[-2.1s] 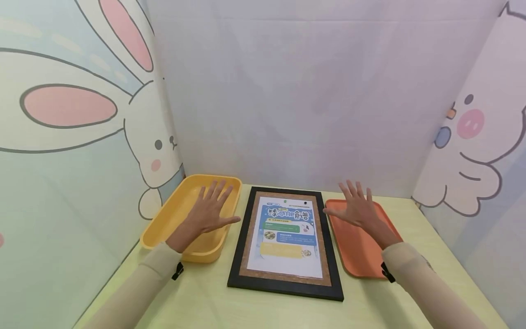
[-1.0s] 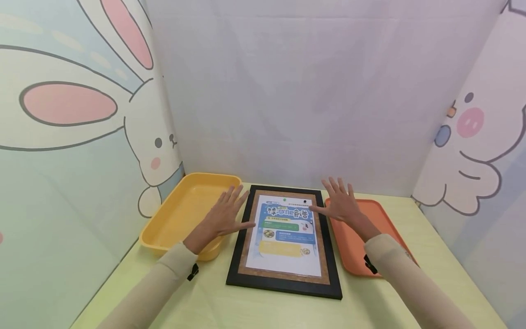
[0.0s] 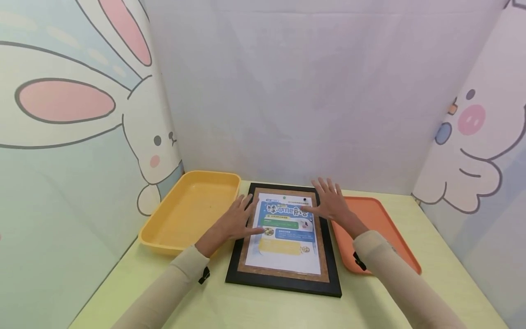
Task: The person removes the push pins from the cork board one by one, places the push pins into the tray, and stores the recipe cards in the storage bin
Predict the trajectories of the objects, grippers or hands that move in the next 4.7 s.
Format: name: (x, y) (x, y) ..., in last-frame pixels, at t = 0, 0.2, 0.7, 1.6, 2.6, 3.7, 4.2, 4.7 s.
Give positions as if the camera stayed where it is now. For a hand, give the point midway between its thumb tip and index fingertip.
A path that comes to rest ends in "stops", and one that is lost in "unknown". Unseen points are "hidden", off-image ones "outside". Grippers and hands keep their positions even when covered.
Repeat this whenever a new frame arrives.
left hand: (260, 216) (262, 218) (263, 220) (262, 223) (262, 226) stops
right hand: (309, 196) (308, 197) (303, 199) (295, 202) (291, 202) stops

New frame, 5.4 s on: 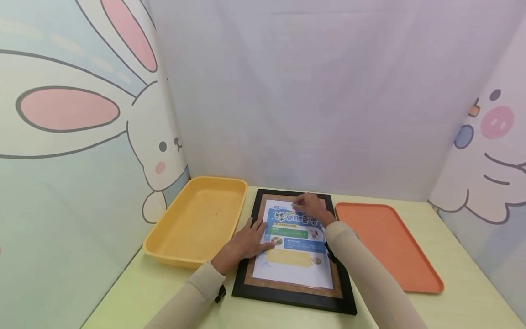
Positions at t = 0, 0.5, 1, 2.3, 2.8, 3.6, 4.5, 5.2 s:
pale metallic push pin: (293, 205) (293, 205) (292, 204) (293, 206) (296, 206) (309, 204) (326, 204) (340, 208)
right hand: (294, 207) (294, 207) (294, 207) (294, 209) (297, 209) (311, 206) (328, 207) (343, 212)

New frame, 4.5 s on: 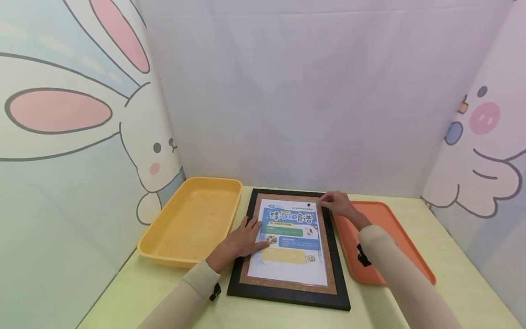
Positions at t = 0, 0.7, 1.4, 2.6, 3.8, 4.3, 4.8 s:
pale metallic push pin: (321, 202) (334, 206) (337, 208) (337, 208) hidden hidden hidden
right hand: (322, 205) (337, 210) (339, 210) (339, 209) (329, 206) (322, 206) (317, 206)

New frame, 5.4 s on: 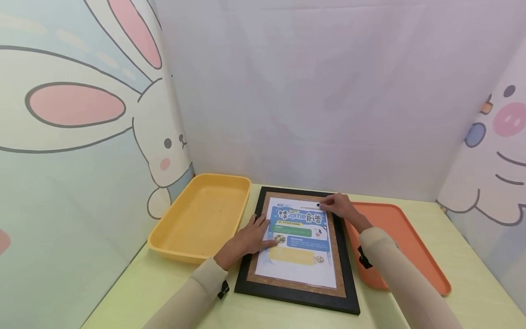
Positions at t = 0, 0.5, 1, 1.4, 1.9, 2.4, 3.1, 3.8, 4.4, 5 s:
black push pin: (318, 205) (318, 205) (318, 206) (318, 205) (318, 206) (318, 208) (318, 207) (322, 205) (332, 204) (340, 206)
right hand: (322, 207) (320, 207) (321, 207) (321, 208) (321, 209) (320, 211) (320, 211) (325, 208) (335, 207) (344, 208)

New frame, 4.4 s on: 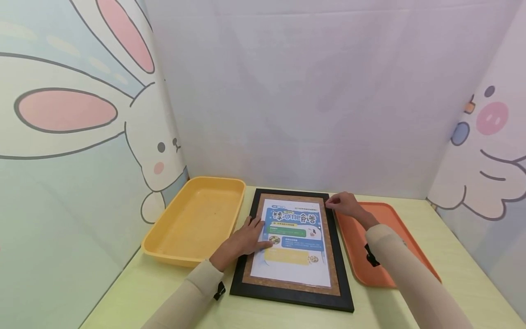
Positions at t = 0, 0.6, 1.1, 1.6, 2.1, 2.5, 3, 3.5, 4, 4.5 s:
black push pin: (326, 204) (334, 205) (340, 209) (341, 211) (341, 212) (342, 212) (341, 211) hidden hidden hidden
right hand: (329, 207) (338, 207) (343, 212) (345, 215) (345, 215) (345, 215) (345, 215) (341, 215) (334, 216) (331, 217)

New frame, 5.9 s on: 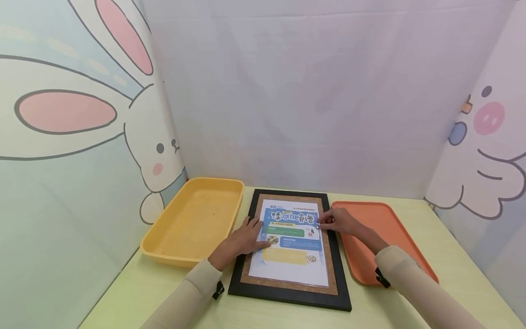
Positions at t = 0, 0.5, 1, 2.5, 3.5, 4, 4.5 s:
silver push pin: (318, 227) (317, 226) (317, 227) (318, 229) (319, 227) (321, 223) (329, 220)
right hand: (320, 227) (319, 229) (319, 230) (319, 233) (321, 232) (325, 227) (332, 224)

